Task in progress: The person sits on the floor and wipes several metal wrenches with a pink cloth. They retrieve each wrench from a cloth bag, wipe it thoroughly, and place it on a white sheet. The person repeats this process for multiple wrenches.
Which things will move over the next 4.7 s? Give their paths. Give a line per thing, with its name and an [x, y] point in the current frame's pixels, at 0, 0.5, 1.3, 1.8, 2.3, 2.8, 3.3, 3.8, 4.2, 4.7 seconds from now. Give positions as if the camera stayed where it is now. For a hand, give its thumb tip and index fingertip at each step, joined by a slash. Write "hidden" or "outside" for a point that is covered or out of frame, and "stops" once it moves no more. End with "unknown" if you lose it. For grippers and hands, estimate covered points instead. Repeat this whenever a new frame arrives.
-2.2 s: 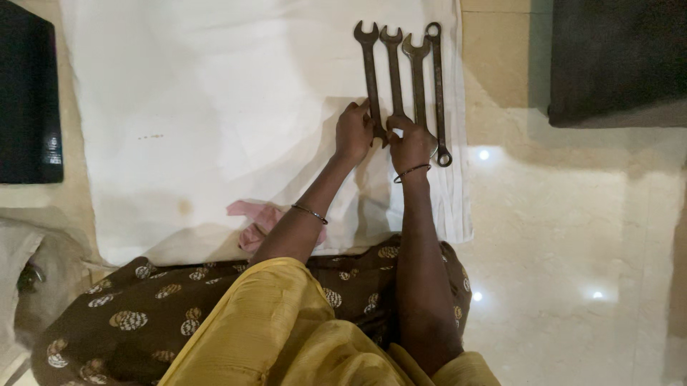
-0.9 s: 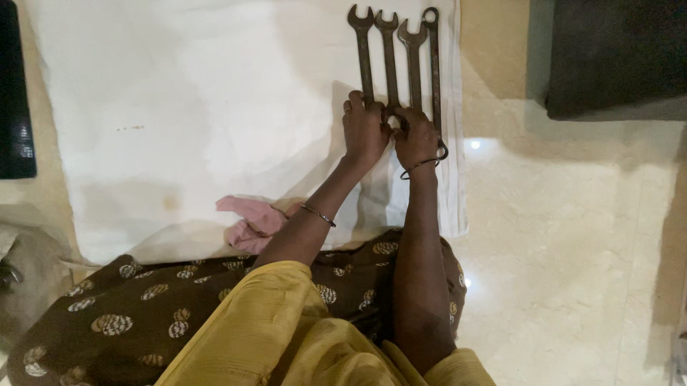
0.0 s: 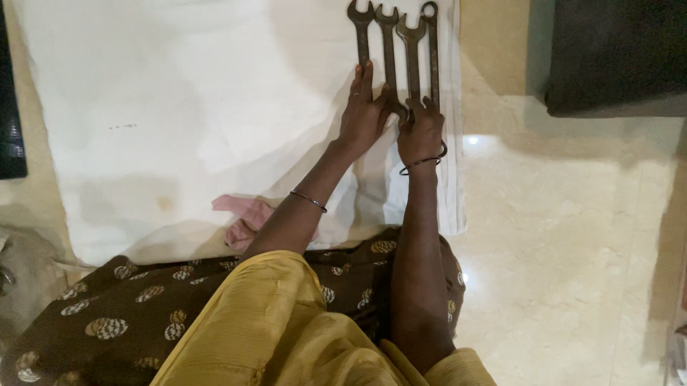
dark open-ended wrench: [364, 60] [369, 62] [364, 70] [355, 79] stops
pink cloth: [245, 219] [245, 219] [245, 219] [245, 219] [243, 278] [182, 310] stops
beige cloth bag: [24, 284] [24, 284] [24, 284] [24, 284] [24, 284] [24, 284] [24, 284] [75, 226] [100, 214] [117, 220]
left hand: [388, 109]/[388, 84] [387, 113]/[390, 85] [389, 137]/[379, 98] [367, 238]/[358, 201] [260, 273]/[252, 257] [197, 309]/[180, 279] [44, 323]/[66, 286] outside [49, 298]/[20, 287] [59, 266]/[39, 261]
right hand: [405, 122]/[409, 100] [400, 128]/[418, 96] [388, 135]/[404, 106] [339, 172]/[346, 140] [294, 226]/[304, 180] [288, 251]/[289, 204] [182, 205]/[158, 197] [73, 284]/[70, 274] [98, 238]/[110, 227] [92, 218]/[100, 204]

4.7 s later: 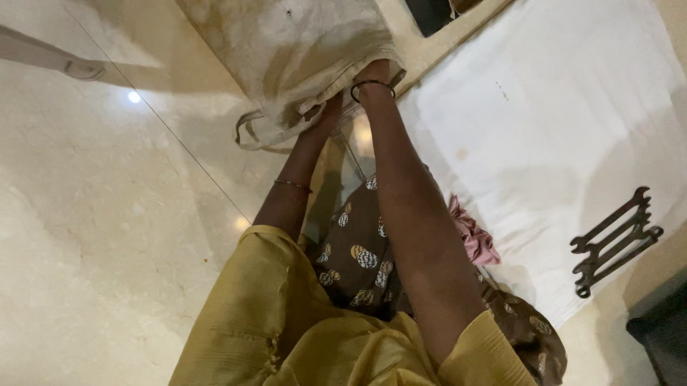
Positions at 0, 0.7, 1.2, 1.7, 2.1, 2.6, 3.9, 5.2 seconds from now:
pink cloth: [474, 238] [474, 238] [474, 238] [474, 238] [474, 238] [474, 238] [449, 195] [618, 217]
beige cloth bag: [295, 54] [283, 44] [280, 39] [288, 30] [289, 34] [301, 26] [356, 71] [356, 71]
left hand: [333, 82]/[325, 61] [343, 105]/[331, 84] [337, 79]/[338, 83] [327, 90]/[319, 79] [339, 103]/[332, 85] [352, 118]/[347, 112] [577, 183]/[575, 182] [582, 197]/[577, 193]
right hand: [354, 68]/[362, 64] [341, 73]/[354, 79] [343, 77]/[346, 74] [355, 98]/[356, 87] [343, 103]/[352, 103] [355, 115]/[366, 117] [450, 224]/[469, 201] [645, 228]/outside

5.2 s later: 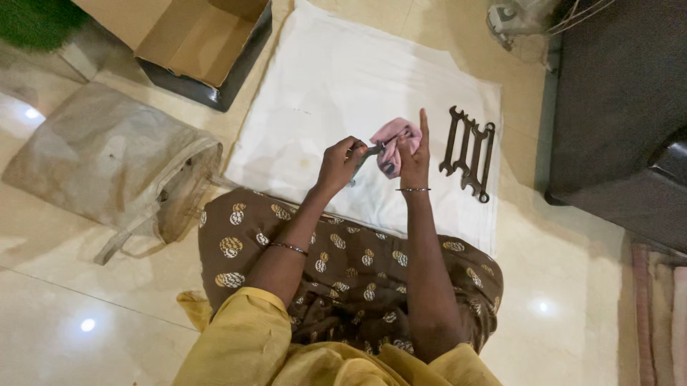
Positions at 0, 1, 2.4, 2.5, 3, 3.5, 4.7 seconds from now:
pink cloth: [394, 145] [375, 146] [397, 157] [405, 137] [358, 182] [369, 137] [375, 154]
small silver wrench: [363, 159] [361, 167] [368, 163] [366, 161] [355, 166] stops
left hand: [366, 148]/[364, 148] [382, 171]/[353, 152] [367, 144]/[366, 144] [368, 145]/[366, 145] [352, 137]/[355, 133] [362, 138]/[365, 118] [362, 123]/[358, 126]
right hand: [400, 140]/[416, 117] [366, 142]/[371, 137] [392, 148]/[391, 140] [400, 139]/[405, 125] [349, 176]/[351, 171] [362, 143]/[363, 128] [362, 150]/[367, 146]

